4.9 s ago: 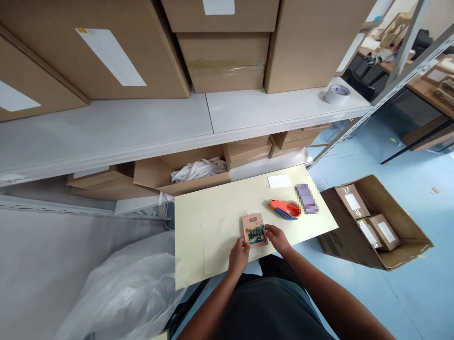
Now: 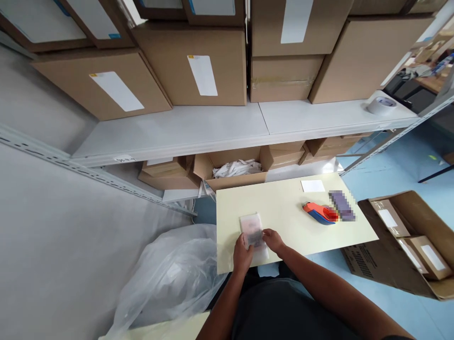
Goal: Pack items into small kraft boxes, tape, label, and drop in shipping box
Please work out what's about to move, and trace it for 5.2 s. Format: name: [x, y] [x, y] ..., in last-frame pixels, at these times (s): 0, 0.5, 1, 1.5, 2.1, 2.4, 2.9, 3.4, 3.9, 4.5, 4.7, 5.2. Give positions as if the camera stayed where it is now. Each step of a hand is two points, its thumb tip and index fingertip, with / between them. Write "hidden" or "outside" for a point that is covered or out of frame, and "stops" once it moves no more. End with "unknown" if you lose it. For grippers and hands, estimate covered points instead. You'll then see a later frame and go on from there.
small pink book: [253, 233] [252, 231] [252, 229] [251, 228] [268, 227] [277, 221] [280, 221] stops
translucent white foam wrap sheet: [254, 237] [252, 233] [252, 230] [252, 230] [268, 229] [277, 223] [277, 224] [279, 228] stops
left hand: [249, 246]/[244, 232] [250, 251]/[252, 236] [251, 246]/[252, 237] [250, 250]/[252, 236] [267, 244]/[266, 228] [277, 242]/[277, 228] [279, 237]/[277, 223] [280, 237]/[275, 223] [279, 238]/[273, 226] [281, 242]/[274, 227] stops

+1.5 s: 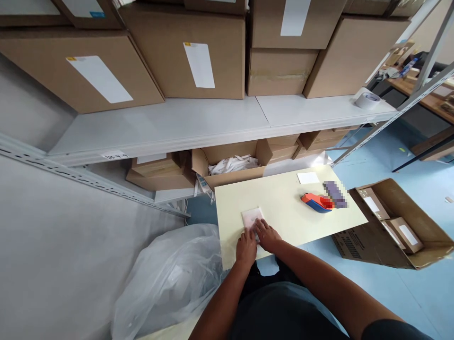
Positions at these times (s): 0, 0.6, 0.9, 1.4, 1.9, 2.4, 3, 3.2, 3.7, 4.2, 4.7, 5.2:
small pink book: [253, 222] [272, 216] [285, 209] [300, 204] [303, 206] [303, 206] [307, 205] [309, 205] [306, 206] [301, 206] stops
translucent white foam wrap sheet: [253, 224] [271, 219] [283, 212] [294, 209] [297, 212] [296, 211] [300, 210] [301, 211] [299, 211] [296, 212] stops
left hand: [254, 243]/[254, 230] [270, 236]/[268, 221] [279, 233]/[278, 220] [280, 228]/[277, 215] [282, 228]/[276, 216] [281, 229]/[274, 218] [283, 233]/[275, 219] [284, 232]/[275, 219] [284, 233]/[276, 220] stops
right hand: [260, 241]/[253, 226] [278, 236]/[269, 220] [287, 232]/[280, 217] [293, 226]/[285, 214] [293, 218]/[286, 209] [292, 217]/[286, 210] [293, 210]/[288, 211] [295, 209]/[290, 212] [295, 211]/[291, 212] [296, 212]/[291, 213] [295, 214]/[290, 213] [294, 217]/[288, 213]

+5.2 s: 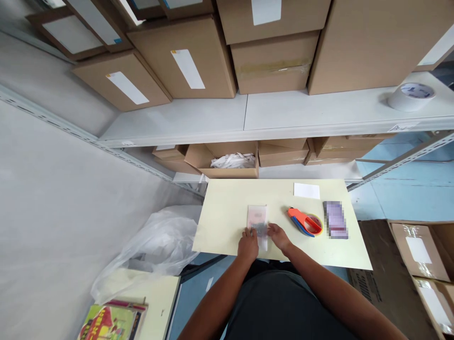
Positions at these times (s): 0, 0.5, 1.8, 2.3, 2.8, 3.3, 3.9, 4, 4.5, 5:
small pink book: [258, 225] [257, 219] [258, 221] [259, 223] [226, 198] [214, 195] stops
translucent white foam wrap sheet: [258, 228] [257, 221] [258, 223] [259, 225] [227, 200] [215, 197] stops
left hand: [253, 241]/[253, 229] [252, 240]/[253, 229] [246, 238]/[253, 229] [241, 245]/[250, 232] [219, 214]/[218, 203] [205, 224]/[202, 213] outside outside outside unknown
right hand: [266, 231]/[264, 223] [262, 246]/[256, 231] unknown

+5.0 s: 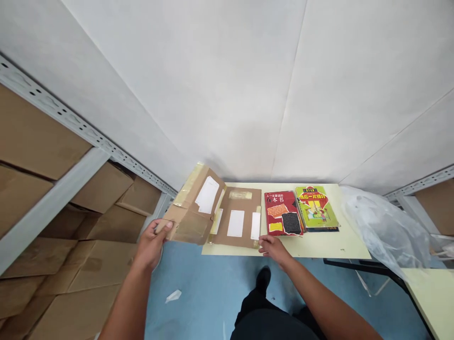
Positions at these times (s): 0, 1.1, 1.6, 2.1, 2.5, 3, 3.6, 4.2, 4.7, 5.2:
small kraft box: [196, 206] outside outside outside outside outside outside outside outside outside
left hand: [173, 222]/[169, 222] outside outside outside outside outside outside outside outside outside
right hand: [256, 240]/[255, 238] outside outside outside outside outside outside outside outside outside

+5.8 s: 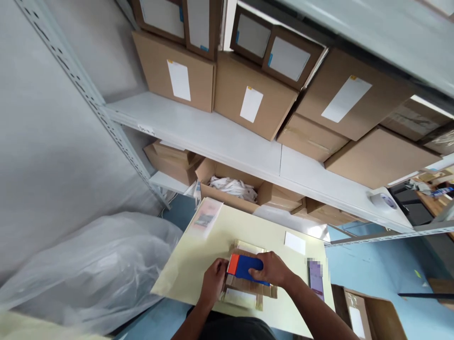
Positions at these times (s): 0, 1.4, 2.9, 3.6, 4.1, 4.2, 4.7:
small kraft box: [246, 280] hidden [253, 285] [257, 286] [253, 278] [255, 279] [264, 278]
orange and blue tape dispenser: [248, 269] [245, 267] [253, 270] [278, 279] [301, 287] stops
right hand: [252, 271]/[254, 269] [249, 272]/[256, 269] [256, 272]/[261, 270] [282, 282]/[288, 282] [308, 290]/[309, 289] [310, 291]/[311, 290] [312, 289]/[313, 289]

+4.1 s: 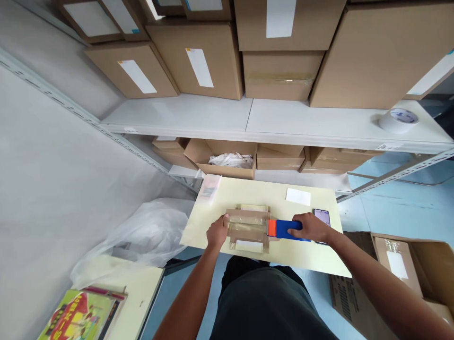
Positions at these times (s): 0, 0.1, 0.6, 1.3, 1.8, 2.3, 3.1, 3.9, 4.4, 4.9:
orange and blue tape dispenser: [287, 230] [289, 230] [290, 228] [313, 234] [294, 222] stops
left hand: [226, 217]/[227, 219] [227, 217]/[228, 217] [253, 219]/[252, 206] [253, 221]/[251, 206] [251, 221]/[249, 208] [231, 223]/[223, 212] [221, 222]/[223, 218] [229, 221]/[224, 209] [216, 205]/[217, 202] [214, 192]/[205, 187]
right hand: [289, 230]/[294, 230] [293, 231]/[297, 231] [295, 229]/[300, 230] [290, 235]/[295, 233] [293, 234]/[293, 222] [264, 236]/[267, 221] [264, 230]/[264, 229] [261, 227]/[268, 219] [275, 219]/[280, 214] [271, 223]/[278, 217]

